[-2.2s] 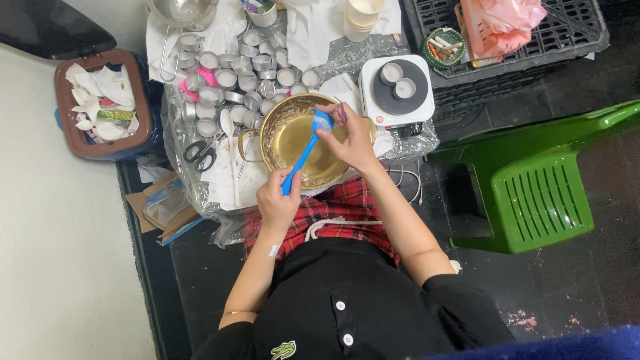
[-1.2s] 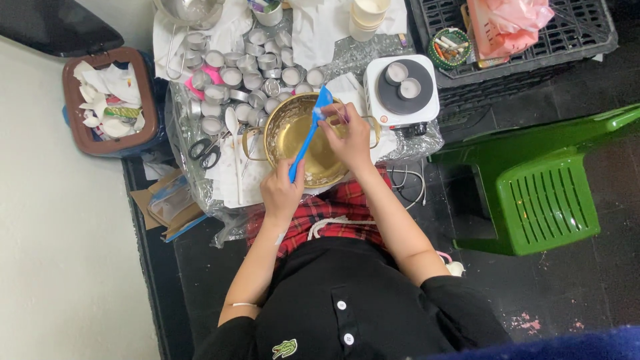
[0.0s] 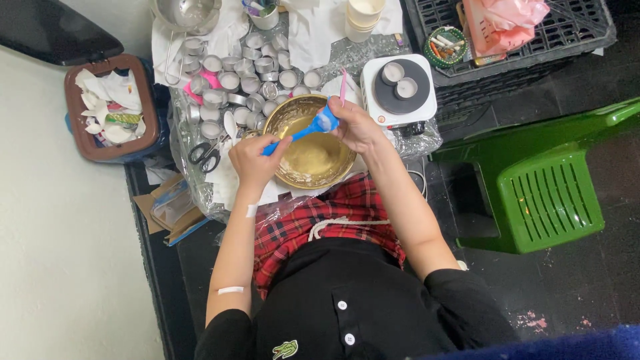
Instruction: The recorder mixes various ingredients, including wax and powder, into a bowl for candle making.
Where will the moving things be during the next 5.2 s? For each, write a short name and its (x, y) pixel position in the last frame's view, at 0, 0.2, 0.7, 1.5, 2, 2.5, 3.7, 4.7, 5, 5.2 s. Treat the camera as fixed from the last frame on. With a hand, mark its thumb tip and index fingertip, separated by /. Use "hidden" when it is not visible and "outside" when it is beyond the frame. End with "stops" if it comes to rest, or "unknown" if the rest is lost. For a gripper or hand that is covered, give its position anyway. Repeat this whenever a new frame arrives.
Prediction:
blue silicone spatula: (305, 131) (303, 128) (301, 118) (302, 123) (300, 121) (292, 121) (293, 128) (294, 132) stops
pink tweezers: (343, 89) (346, 87) (334, 114) (338, 107) (342, 111) (336, 114) (342, 119) (336, 115) (337, 114) (339, 108)
left hand: (290, 137)/(278, 144) (288, 135)/(275, 139) (288, 138)/(278, 148) (291, 145)/(282, 157) (285, 143)/(278, 154) (279, 149)/(284, 153) (282, 157)/(282, 154) (284, 160)/(285, 159) stops
right hand: (334, 102)/(327, 107) (330, 100)/(324, 105) (315, 118)/(324, 97) (313, 115)/(334, 116) (315, 125)/(335, 121) (337, 120)/(333, 114) (338, 119)/(339, 110) (333, 116)/(336, 110) (333, 113)/(335, 106) (342, 114)/(340, 112)

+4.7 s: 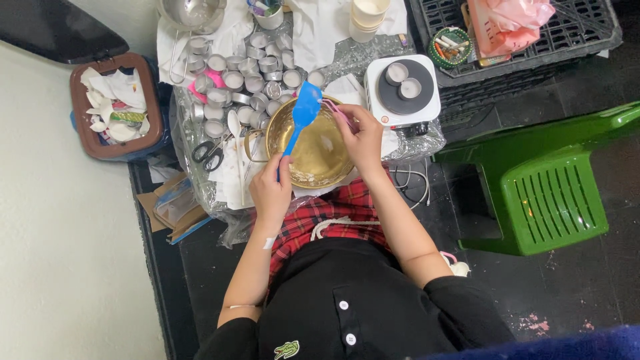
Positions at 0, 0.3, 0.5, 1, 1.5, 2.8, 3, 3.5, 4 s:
pink tweezers: (339, 113) (340, 111) (342, 105) (324, 101) (321, 104) (346, 109) (342, 111) (345, 111) (326, 108)
left hand: (286, 157)/(288, 157) (290, 161)/(291, 161) (288, 160)/(289, 161) (286, 162)/(283, 160) (281, 157)/(283, 157) (272, 155)/(268, 147) stops
right hand: (336, 114)/(339, 108) (336, 110)/(338, 103) (345, 112)/(343, 110) (329, 101)/(323, 115) (326, 107)/(320, 120) (337, 110)/(330, 105) (330, 112)/(326, 107) (332, 114)/(326, 107) (322, 114)/(322, 125)

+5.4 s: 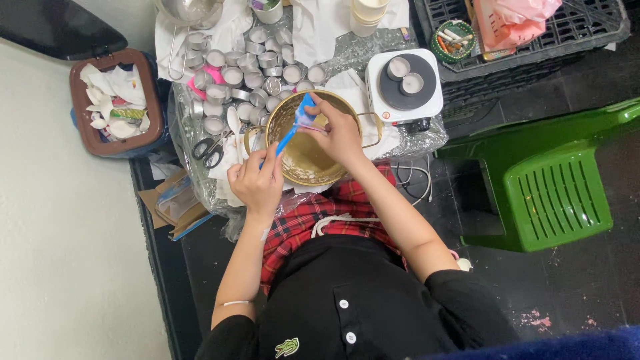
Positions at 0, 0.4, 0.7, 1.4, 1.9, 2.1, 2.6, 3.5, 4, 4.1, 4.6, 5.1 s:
blue silicone spatula: (293, 131) (290, 127) (290, 124) (294, 124) (289, 123) (289, 121) (295, 128) (298, 131) (296, 129) (297, 126) (309, 114) (311, 111)
pink tweezers: (315, 127) (323, 124) (320, 130) (319, 131) (321, 128) (326, 125) (327, 122) (333, 104) (339, 103) (341, 100) (351, 96) (346, 95)
left hand: (280, 153)/(275, 144) (277, 152)/(272, 143) (276, 152)/(271, 142) (285, 155)/(279, 143) (278, 153)/(273, 142) (277, 153)/(273, 142) (281, 159)/(278, 147) (284, 155)/(281, 146) (280, 147)/(276, 137) (281, 146)/(278, 136) (308, 125)/(313, 96) (314, 119)/(323, 104)
right hand: (301, 130)/(313, 112) (308, 122)/(321, 109) (309, 129)/(312, 119) (306, 126)/(314, 122) (309, 124)/(316, 120) (313, 123)/(316, 117) (314, 121)/(323, 118) (322, 107)/(321, 117) (326, 103)/(330, 119) (327, 103)/(331, 118) (338, 95)/(337, 109) (333, 97)/(330, 109)

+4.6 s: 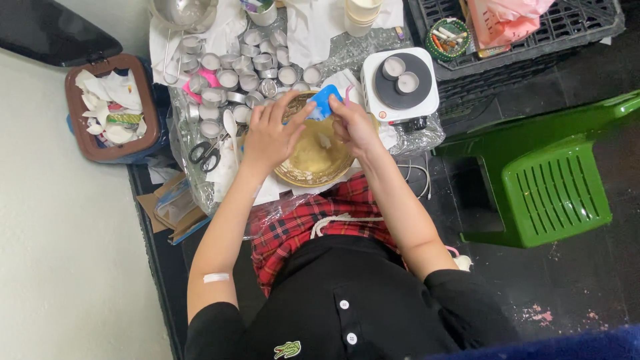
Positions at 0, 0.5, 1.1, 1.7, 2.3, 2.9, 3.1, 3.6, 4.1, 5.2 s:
blue silicone spatula: (305, 116) (307, 114) (311, 113) (306, 113) (307, 113) (310, 116) (309, 119) (310, 128) (307, 133) (305, 126)
left hand: (304, 127)/(308, 99) (310, 121)/(318, 107) (321, 120)/(315, 100) (320, 123)/(323, 110) (325, 123)/(324, 115) (315, 118)/(305, 107) (318, 119)/(308, 103) (319, 102)/(317, 102) (311, 101)/(312, 107) (315, 129)/(322, 130)
right hand: (334, 96)/(334, 111) (330, 99)/(326, 110) (334, 96)/(335, 110) (332, 98)/(329, 106) (331, 96)/(330, 105) (337, 90)/(329, 95) (335, 92)/(330, 96) (334, 90)/(330, 96) (329, 97)/(324, 103) (331, 98)/(328, 103)

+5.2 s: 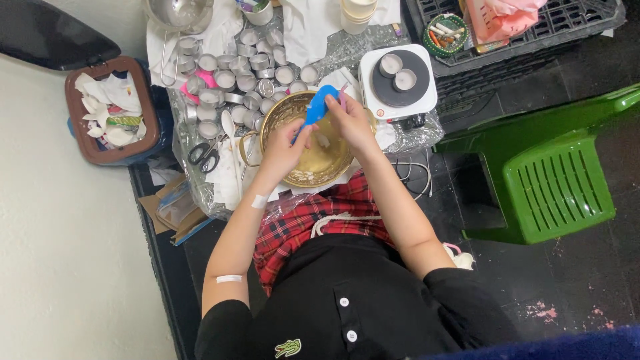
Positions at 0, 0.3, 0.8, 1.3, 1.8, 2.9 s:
blue silicone spatula: (302, 128) (303, 129) (298, 133) (297, 131) (299, 144) (280, 137)
pink tweezers: (343, 100) (334, 118) (320, 124) (310, 124) (314, 117) (326, 128)
left hand: (312, 131)/(319, 132) (309, 132)/(304, 133) (302, 139)/(293, 142) (296, 136)/(291, 115) (303, 139)/(303, 122) (287, 138)/(281, 122)
right hand: (328, 99)/(325, 105) (326, 112)/(329, 92) (315, 129)/(308, 103) (312, 131)/(317, 115) (318, 119)/(321, 117) (317, 128)/(327, 127)

